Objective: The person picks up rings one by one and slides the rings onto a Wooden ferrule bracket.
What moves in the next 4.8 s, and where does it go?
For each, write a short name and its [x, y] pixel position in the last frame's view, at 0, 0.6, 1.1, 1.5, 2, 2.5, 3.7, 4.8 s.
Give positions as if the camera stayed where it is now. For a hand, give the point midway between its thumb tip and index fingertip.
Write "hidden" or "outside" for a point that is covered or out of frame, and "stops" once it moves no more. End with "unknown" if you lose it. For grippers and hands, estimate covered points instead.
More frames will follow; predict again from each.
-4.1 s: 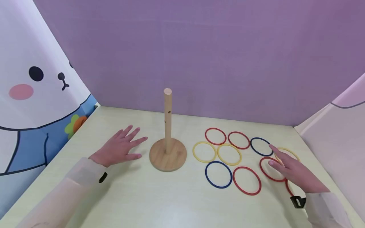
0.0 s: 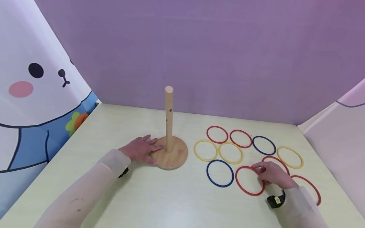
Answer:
red plastic ring: [250, 181] [246, 174] [247, 168] [245, 159] [243, 152] [240, 146] [219, 128] [202, 102]
right hand: [254, 174] [253, 170] [256, 164] [256, 155] [253, 149] [251, 144] [230, 123] [216, 100]

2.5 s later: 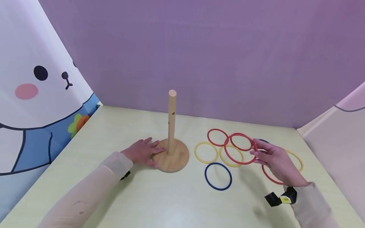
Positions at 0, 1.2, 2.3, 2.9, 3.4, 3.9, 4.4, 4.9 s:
red plastic ring: [241, 149] [220, 131] [204, 105] [196, 99] [185, 97] [181, 101] [176, 109] [174, 119]
right hand: [252, 147] [232, 126] [218, 103] [210, 98] [200, 95] [196, 99] [190, 106] [186, 115]

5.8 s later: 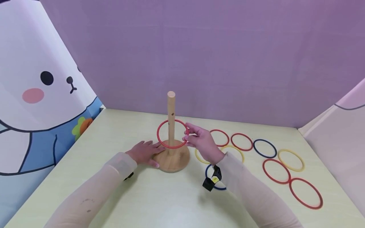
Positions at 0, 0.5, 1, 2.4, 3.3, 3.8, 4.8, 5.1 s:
red plastic ring: [173, 134] [173, 144] [173, 147] [174, 157] [174, 158] [175, 156] stops
right hand: [184, 130] [183, 140] [183, 144] [182, 153] [183, 154] [183, 152] [184, 150] [186, 151]

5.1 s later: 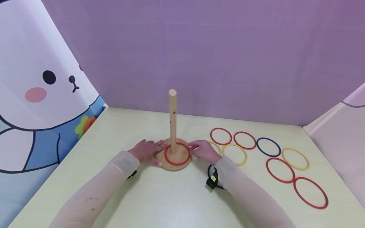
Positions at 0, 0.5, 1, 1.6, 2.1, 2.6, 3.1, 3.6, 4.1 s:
right hand: [188, 150] [199, 155] [215, 160] [226, 165] [227, 168] stops

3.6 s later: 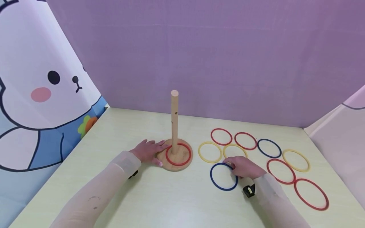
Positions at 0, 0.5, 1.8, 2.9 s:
blue plastic ring: [224, 177] [223, 177] [223, 166] [217, 149]
right hand: [227, 169] [227, 170] [229, 160] [224, 145]

